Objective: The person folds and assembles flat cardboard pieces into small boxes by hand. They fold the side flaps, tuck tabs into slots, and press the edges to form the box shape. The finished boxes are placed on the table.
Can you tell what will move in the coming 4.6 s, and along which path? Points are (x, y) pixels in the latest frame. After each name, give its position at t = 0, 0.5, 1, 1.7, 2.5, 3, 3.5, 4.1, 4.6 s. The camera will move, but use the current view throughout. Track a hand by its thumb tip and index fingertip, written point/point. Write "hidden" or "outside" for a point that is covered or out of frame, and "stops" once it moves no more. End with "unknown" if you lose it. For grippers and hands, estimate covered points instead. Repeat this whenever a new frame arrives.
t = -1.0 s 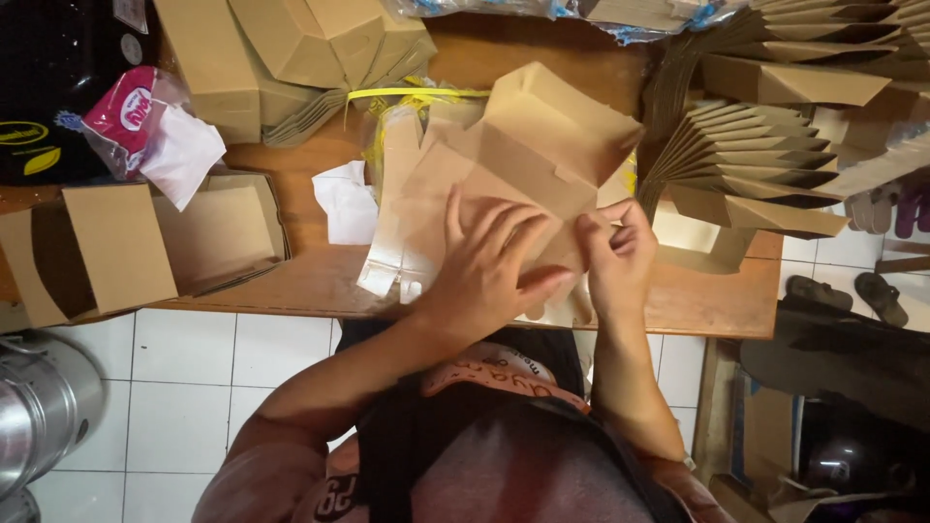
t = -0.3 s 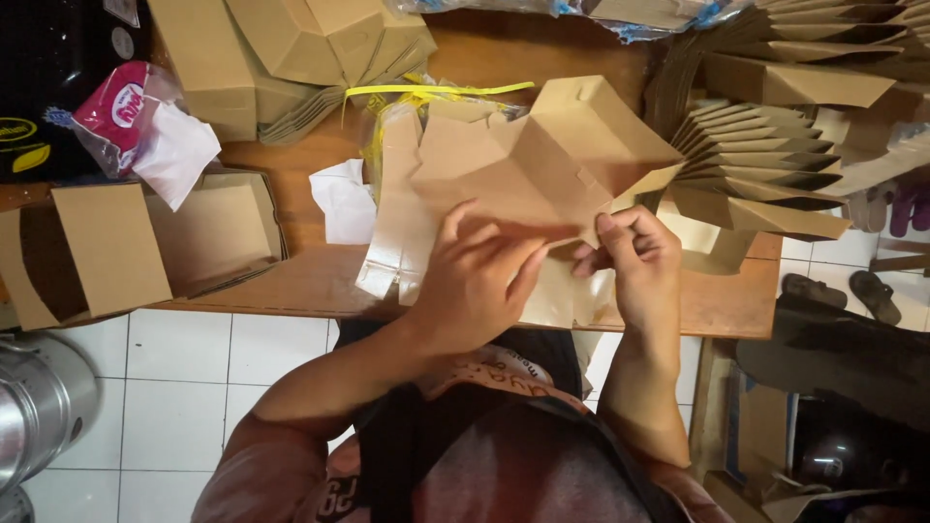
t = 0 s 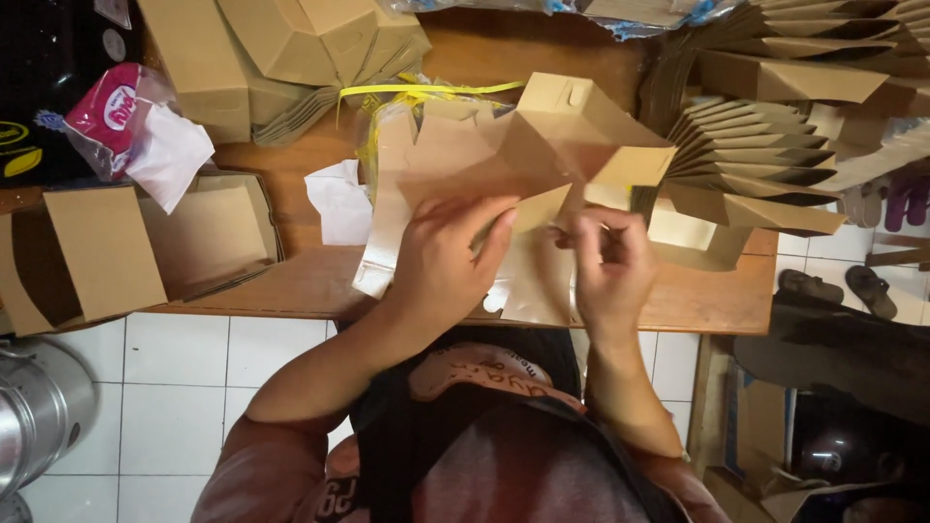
partly folded brown cardboard box: (541, 167) (517, 158) (517, 164) (504, 157) (518, 165) (513, 167) (502, 161) (492, 159) (485, 164)
left hand: (518, 215)/(525, 201) (509, 207)/(511, 205) (512, 202)/(509, 201) (496, 187)/(500, 190) (503, 191)/(507, 190) (493, 200)/(496, 193) (485, 192)/(490, 188) (473, 200)/(479, 192) (498, 215)/(505, 177)
right hand: (580, 218)/(585, 216) (522, 211)/(515, 212) (533, 202)/(543, 149) (529, 193)/(504, 191) (531, 214)/(512, 199) (512, 219)/(501, 204) (513, 211)/(494, 200) (514, 213)/(494, 206) (529, 222)/(527, 201)

